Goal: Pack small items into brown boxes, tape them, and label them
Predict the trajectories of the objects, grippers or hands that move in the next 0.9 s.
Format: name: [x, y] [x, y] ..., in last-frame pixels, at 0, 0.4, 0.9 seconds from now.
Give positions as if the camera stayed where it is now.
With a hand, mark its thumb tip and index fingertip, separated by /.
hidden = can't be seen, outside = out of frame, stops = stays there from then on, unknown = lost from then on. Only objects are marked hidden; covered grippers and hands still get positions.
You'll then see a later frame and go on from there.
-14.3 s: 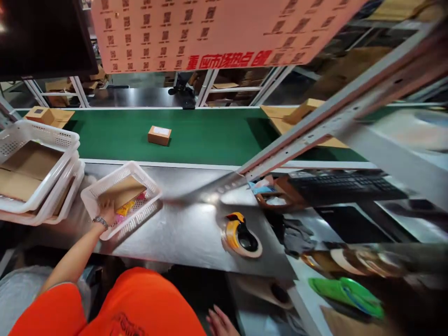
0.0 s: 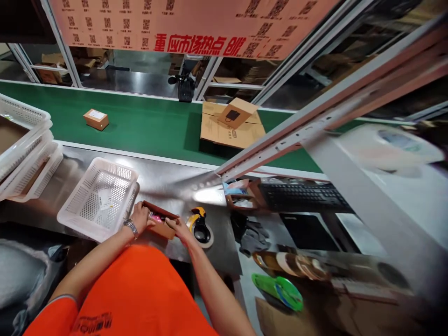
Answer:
left hand: [157, 223]/[149, 212] [154, 219]/[144, 203] unknown
right hand: [167, 215]/[167, 218] [169, 220]/[169, 215] [185, 226]/[197, 219]

